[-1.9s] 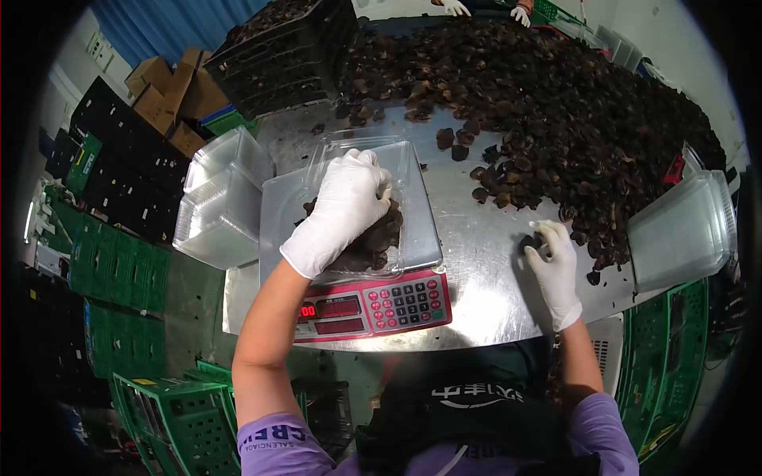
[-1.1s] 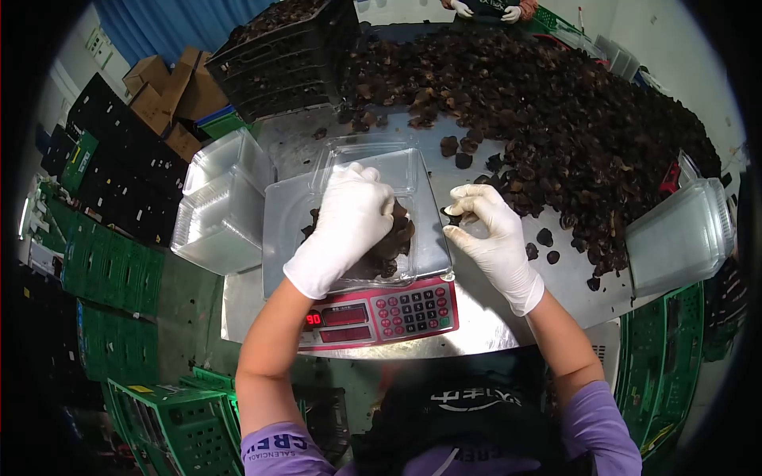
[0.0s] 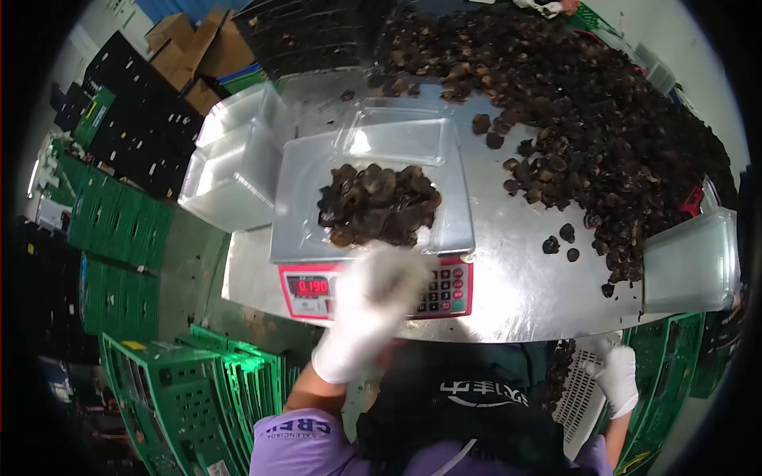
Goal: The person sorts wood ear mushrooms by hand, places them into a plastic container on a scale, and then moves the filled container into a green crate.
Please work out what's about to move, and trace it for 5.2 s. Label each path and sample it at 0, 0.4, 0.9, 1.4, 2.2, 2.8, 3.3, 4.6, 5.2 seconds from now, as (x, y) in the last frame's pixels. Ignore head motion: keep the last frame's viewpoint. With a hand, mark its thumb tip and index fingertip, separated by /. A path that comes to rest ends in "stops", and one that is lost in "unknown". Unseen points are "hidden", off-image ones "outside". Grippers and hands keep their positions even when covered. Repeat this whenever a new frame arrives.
clear clamshell container of mushrooms: (379, 206) (379, 206) (379, 206) (379, 206) (379, 206) (379, 206) (379, 206) (387, 211) (260, 290)
left hand: (419, 276)/(424, 265) (261, 206)/(260, 192) (303, 209)/(298, 200) (299, 208)/(296, 200) (283, 186)/(280, 171) (302, 160)/(293, 139) (320, 143)/(313, 134) (332, 260)/(326, 223) (211, 383)/(192, 343)
right hand: (580, 373)/(589, 349) (536, 328)/(540, 305) (543, 328)/(547, 309) (541, 318)/(545, 303) (534, 200)/(538, 201) (522, 211)/(526, 192) (520, 197)/(510, 184) (461, 251)/(462, 240) (360, 346)/(355, 300)

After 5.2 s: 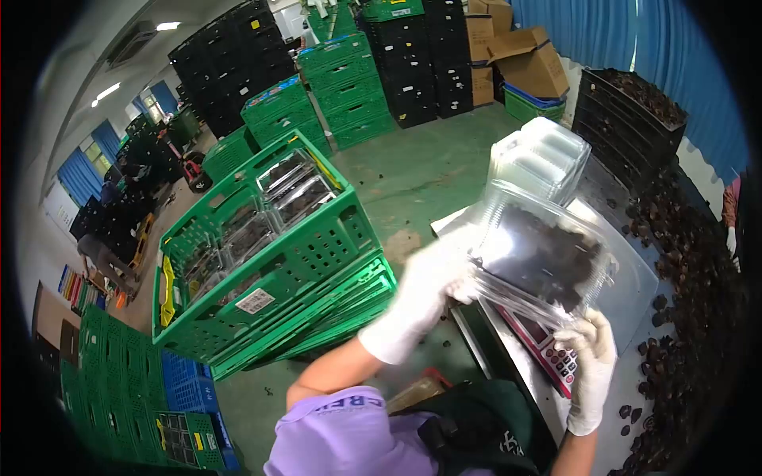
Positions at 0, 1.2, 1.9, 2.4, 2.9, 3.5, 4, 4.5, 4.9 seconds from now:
empty clear clamshell container: hidden (538, 168) (605, 274) stops
ragged wood ear mushroom piece: hidden hidden hidden hidden hidden (612, 471) (617, 469) (624, 441) (624, 441)
left hand: (460, 265)/(467, 229) (519, 170)/(523, 162) (591, 302)/(603, 294) (616, 424)/(634, 413) (614, 436)/(620, 434) (598, 430)/(634, 388) (600, 425)/(637, 393) stops
right hand: (578, 336)/(586, 313) (591, 444)/(590, 435) (636, 420)/(647, 413) outside (601, 451)/(617, 449) (630, 402)/(643, 397) (608, 471)/(621, 473) (627, 473)/(633, 472) unknown

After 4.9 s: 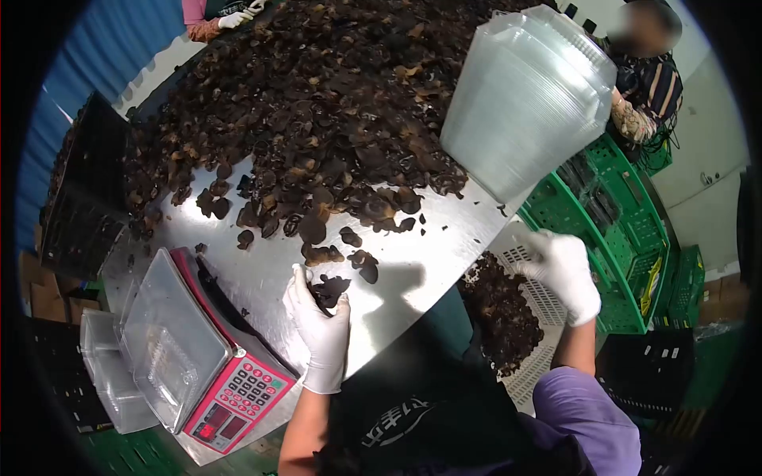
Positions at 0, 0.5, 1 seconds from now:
left hand: (340, 301)/(297, 267) (336, 300)/(299, 267) (315, 308)/(288, 280)
right hand: (513, 260)/(519, 244) (465, 195)/(470, 190) (356, 306)/(352, 286)

